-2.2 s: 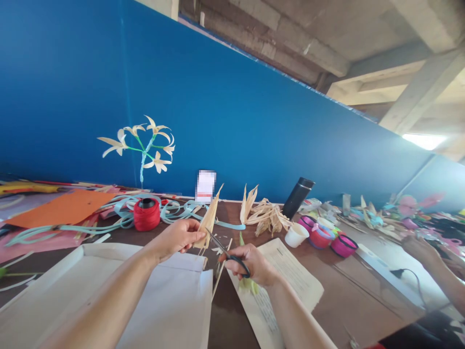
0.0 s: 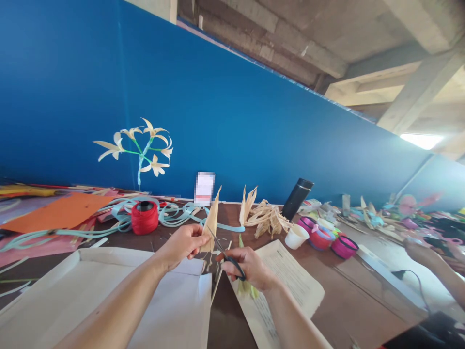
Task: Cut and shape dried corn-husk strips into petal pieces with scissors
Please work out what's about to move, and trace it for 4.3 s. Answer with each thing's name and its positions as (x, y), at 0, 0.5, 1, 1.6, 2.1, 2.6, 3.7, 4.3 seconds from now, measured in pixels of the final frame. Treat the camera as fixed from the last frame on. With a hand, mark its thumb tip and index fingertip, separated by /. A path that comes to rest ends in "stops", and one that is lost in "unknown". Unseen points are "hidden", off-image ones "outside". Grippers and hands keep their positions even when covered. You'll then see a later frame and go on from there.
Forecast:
black-handled scissors: (226, 256) (231, 243) (235, 242) (230, 243) (230, 242) (236, 240) (227, 259) (228, 257)
large pointed dried corn husk: (211, 223) (212, 223) (221, 228) (214, 234) (212, 233) (219, 226) hidden (214, 221)
left hand: (212, 236)/(208, 240) (214, 234)/(210, 240) (223, 243)/(219, 247) (221, 238)/(219, 241) (219, 237)/(217, 243) (223, 240)/(219, 246) unknown
right hand: (223, 265)/(218, 263) (225, 254)/(225, 239) (224, 249)/(230, 239) (220, 253)/(226, 242) (220, 252)/(226, 242) (224, 247)/(231, 239) (223, 267)/(218, 263) (225, 263)/(219, 256)

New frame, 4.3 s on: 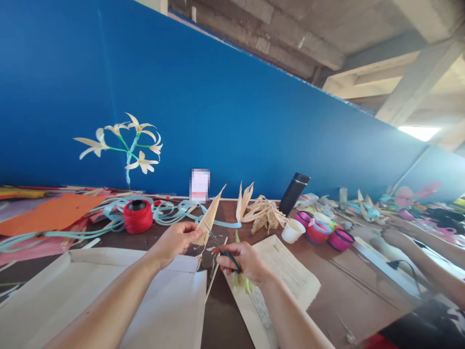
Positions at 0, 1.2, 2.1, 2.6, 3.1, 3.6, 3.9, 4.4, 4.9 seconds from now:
left hand: (204, 231)/(202, 235) (204, 234)/(200, 239) (207, 240)/(205, 243) (205, 244)/(204, 248) (206, 247)/(204, 251) (207, 247)/(203, 252) (207, 248)/(202, 253) (208, 247)/(207, 250) (209, 246)/(208, 249)
right hand: (219, 259)/(214, 252) (220, 261)/(213, 256) (216, 264)/(210, 256) (216, 269)/(210, 260) (216, 269)/(210, 262) (215, 268)/(212, 266) (216, 268)/(211, 266) (215, 266)/(211, 264) (216, 264)/(210, 262)

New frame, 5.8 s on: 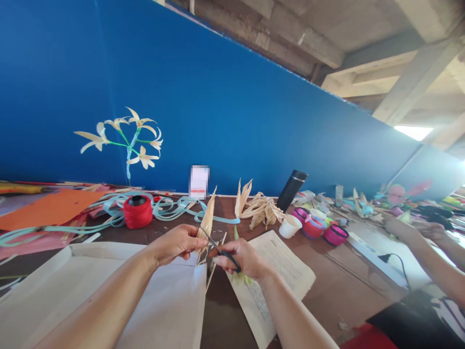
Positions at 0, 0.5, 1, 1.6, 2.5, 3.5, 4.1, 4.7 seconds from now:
black-handled scissors: (219, 251) (220, 250) (230, 233) (229, 234) (223, 237) (239, 231) (239, 230) (232, 234)
large pointed dried corn husk: (207, 219) (207, 219) (200, 214) (212, 222) (194, 211) (205, 219) (190, 214) (188, 216)
small corn-husk petal piece: hidden hidden hidden hidden (212, 240) (228, 230) (228, 230) (220, 233)
left hand: (208, 242)/(207, 246) (208, 240)/(207, 243) (209, 227)/(206, 230) (216, 229)/(214, 234) (202, 220)/(198, 225) (206, 227)/(205, 230) (190, 222)/(181, 211) (222, 235)/(219, 237)
right hand: (216, 259)/(210, 257) (216, 261)/(211, 257) (220, 245)/(223, 235) (218, 243)/(225, 234) (212, 249)/(219, 240) (230, 235)/(232, 227) (229, 235)/(230, 228) (221, 239)/(224, 232)

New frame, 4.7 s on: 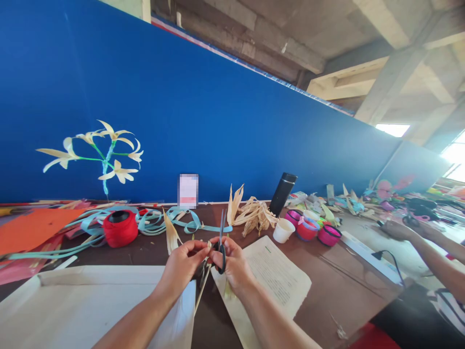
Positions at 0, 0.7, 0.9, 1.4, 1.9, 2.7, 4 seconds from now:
black-handled scissors: (222, 245) (218, 246) (213, 251) (212, 253) (222, 243) (223, 244) (208, 254)
small corn-husk petal piece: (209, 245) (203, 240) (200, 238) (198, 235) (209, 245) (211, 253) (197, 235)
left hand: (211, 247)/(209, 249) (202, 243)/(202, 240) (200, 240)/(200, 240) (199, 238)/(197, 238) (210, 246)/(206, 250) (213, 251)/(210, 255) (199, 239)/(197, 241)
right hand: (210, 252)/(214, 243) (209, 253)/(209, 246) (207, 257)/(204, 252) (205, 261)/(201, 254) (211, 250)/(215, 235) (211, 252)/(215, 238) (204, 260)/(200, 254)

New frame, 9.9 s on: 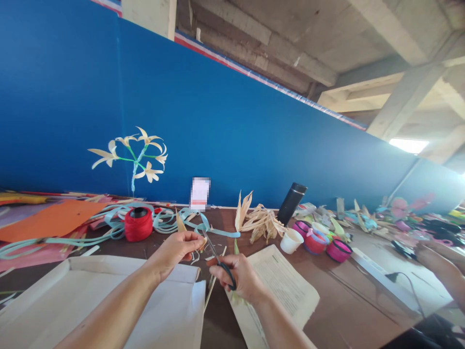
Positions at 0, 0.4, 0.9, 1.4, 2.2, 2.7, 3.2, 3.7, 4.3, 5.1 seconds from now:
black-handled scissors: (219, 261) (218, 261) (223, 250) (235, 243) (269, 280) (272, 281) (271, 284) (269, 287) (272, 280) (272, 280)
small corn-husk petal piece: (205, 240) (204, 240) (204, 238) (204, 239) (204, 240) (204, 241) (204, 240) (207, 241) (212, 243) (214, 244)
thin wooden stick: (214, 281) (214, 281) (214, 281) (214, 281) (214, 281) (214, 281) (214, 281) (214, 281) (216, 288) (227, 260)
left hand: (205, 239)/(204, 244) (205, 239)/(204, 243) (205, 241)/(204, 238) (205, 242)/(205, 240) (203, 242)/(202, 239) (204, 243)/(203, 241) (205, 242)/(204, 241) (207, 243)/(206, 242) (208, 248)/(211, 247) (208, 249)/(212, 248)
right hand: (212, 268)/(208, 266) (212, 267)/(208, 266) (215, 258)/(214, 251) (227, 255)/(233, 239) (261, 292)/(271, 279) (265, 292)/(276, 284) (268, 301)/(275, 291) (258, 272)/(257, 277) (217, 286)/(217, 285) (229, 262)/(228, 260)

